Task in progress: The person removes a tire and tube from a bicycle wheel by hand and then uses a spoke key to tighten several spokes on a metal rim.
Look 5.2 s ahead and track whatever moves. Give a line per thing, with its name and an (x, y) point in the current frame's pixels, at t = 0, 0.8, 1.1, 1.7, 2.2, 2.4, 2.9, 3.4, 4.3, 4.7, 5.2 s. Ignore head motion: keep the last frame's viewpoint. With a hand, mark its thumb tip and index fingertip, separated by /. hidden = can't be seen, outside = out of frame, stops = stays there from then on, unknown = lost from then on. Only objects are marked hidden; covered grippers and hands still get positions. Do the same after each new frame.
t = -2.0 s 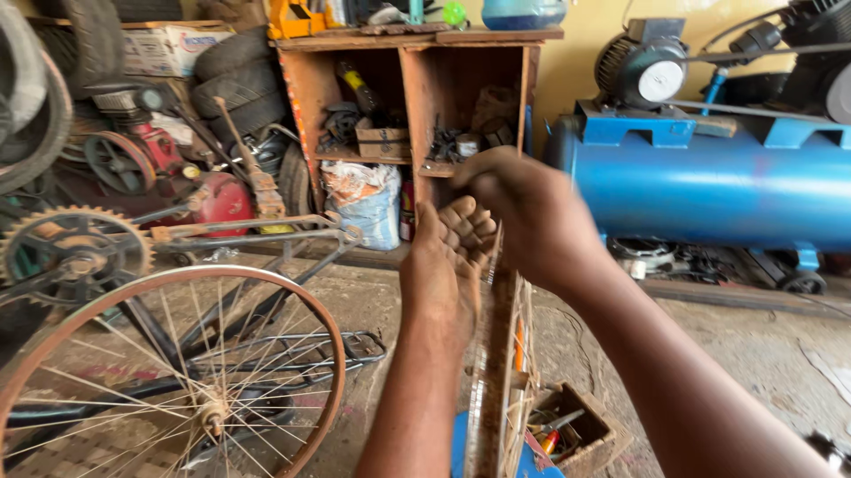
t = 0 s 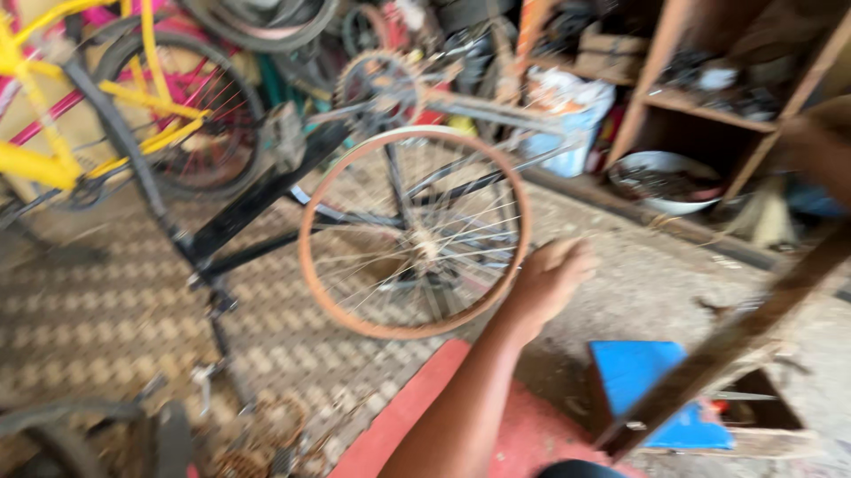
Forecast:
silver spoked bicycle wheel with orange reflectors: (745, 332) (698, 308) (654, 310) (649, 311) (639, 308) (641, 308) (646, 307) (648, 303) (647, 305) (636, 302) (629, 295)
left hand: (611, 223)/(615, 223) (800, 242)/(766, 149) (718, 207)/(698, 243) (684, 300)/(647, 317) (660, 306)/(625, 318) (661, 307)/(625, 317) (687, 295)/(644, 301) (703, 300)/(655, 303) (718, 280)/(665, 275) (694, 289)/(645, 280) (668, 292)/(625, 280)
right hand: (762, 100)/(778, 112) (740, 326)/(729, 336) (723, 343)/(718, 351) (714, 358)/(713, 358) (703, 350)/(706, 355) (707, 353)/(711, 350) (713, 354)/(716, 358) (714, 346)/(715, 349) (704, 341)/(697, 358) (691, 347)/(691, 347) (690, 332)/(682, 346)

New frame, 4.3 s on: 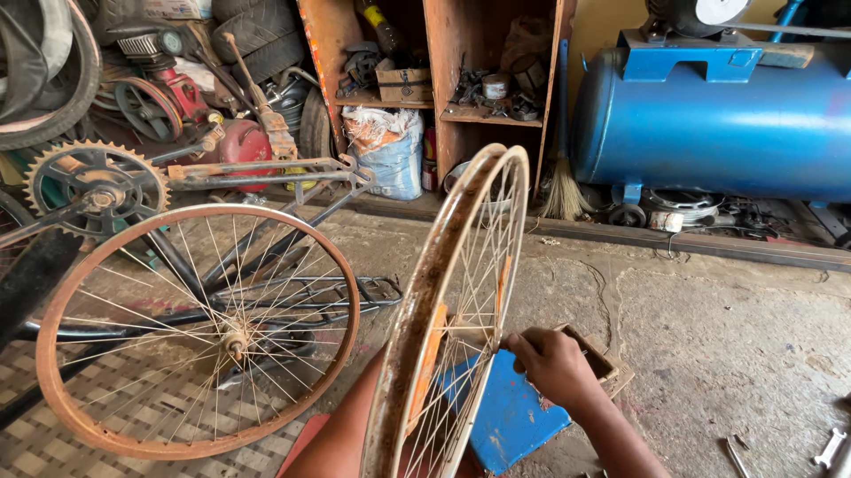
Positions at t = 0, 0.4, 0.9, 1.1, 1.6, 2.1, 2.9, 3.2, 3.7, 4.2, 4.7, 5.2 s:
silver spoked bicycle wheel with orange reflectors: (452, 325) (445, 325) (440, 318) (440, 316) (438, 315) (435, 315) (395, 324) (398, 326) (406, 325) (418, 324) stops
left hand: (482, 291)/(456, 293) (471, 303)/(445, 301) (460, 310)/(434, 304) (457, 312)/(432, 305) (457, 316)/(430, 305) (454, 298)/(426, 284) (441, 315)/(421, 306) (445, 314)/(434, 305) (452, 318)/(430, 306) (466, 315)/(434, 295) (457, 317)/(429, 301) (457, 317)/(427, 300)
right hand: (511, 340)/(514, 355) (505, 348)/(507, 346) (500, 335)/(501, 348) (501, 338)/(504, 333) (500, 336)/(505, 343) (501, 328)/(503, 347) (470, 334)/(475, 345) (476, 337)/(477, 340) (472, 339)/(479, 336) (484, 345)/(486, 338) (487, 339)/(487, 345) (488, 339)/(489, 350)

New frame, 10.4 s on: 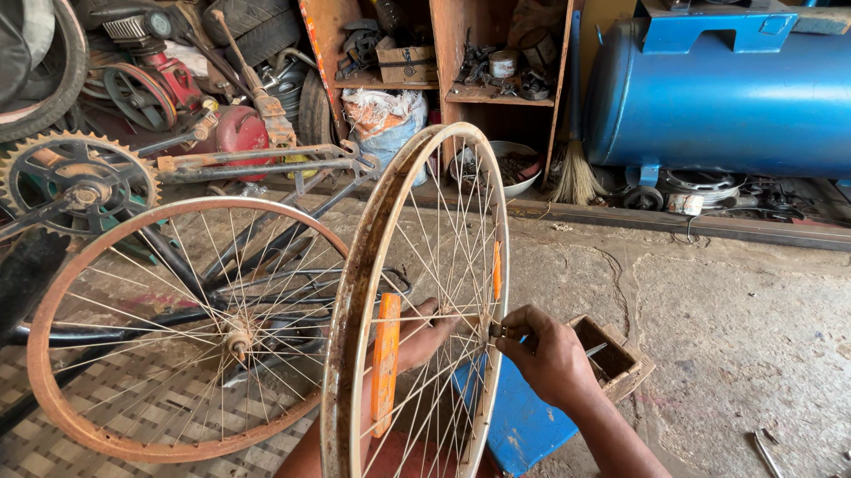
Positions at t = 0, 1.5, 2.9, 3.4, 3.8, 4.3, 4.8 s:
silver spoked bicycle wheel with orange reflectors: (419, 315) (426, 314) (426, 307) (428, 308) (437, 311) stops
left hand: (464, 317)/(432, 299) (468, 316)/(435, 299) (466, 316)/(436, 301) (470, 313)/(439, 298) (473, 313)/(444, 298) (483, 318)/(462, 303) (486, 314)/(470, 297)
right hand: (498, 335)/(511, 334) (498, 334)/(507, 332) (505, 325)/(508, 339) (507, 323)/(509, 344) (515, 323)/(513, 351) (511, 325)/(518, 347) (507, 334)/(519, 341)

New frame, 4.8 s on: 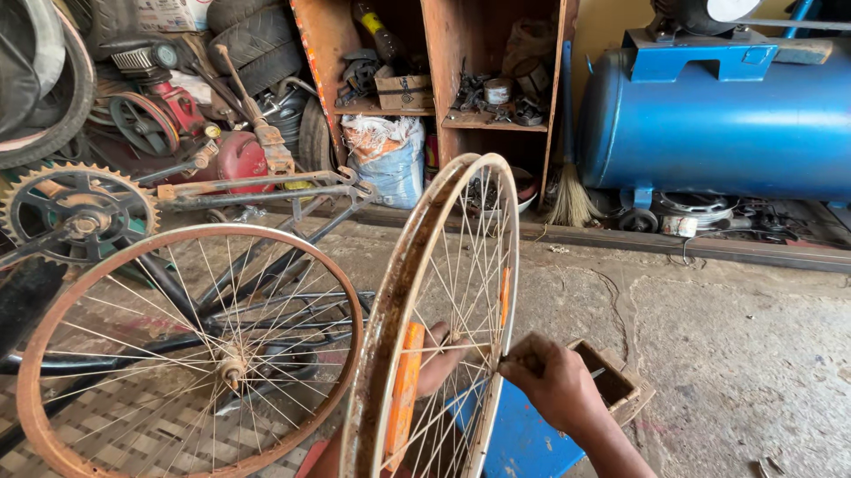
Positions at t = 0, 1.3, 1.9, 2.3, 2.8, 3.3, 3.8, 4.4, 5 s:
left hand: (481, 341)/(465, 324) (474, 342)/(448, 321) (475, 337)/(461, 320) (475, 342)/(443, 316) (472, 343)/(439, 319) (475, 340)/(441, 317) (474, 343)/(461, 328) (473, 344)/(459, 330) (472, 339)/(440, 318)

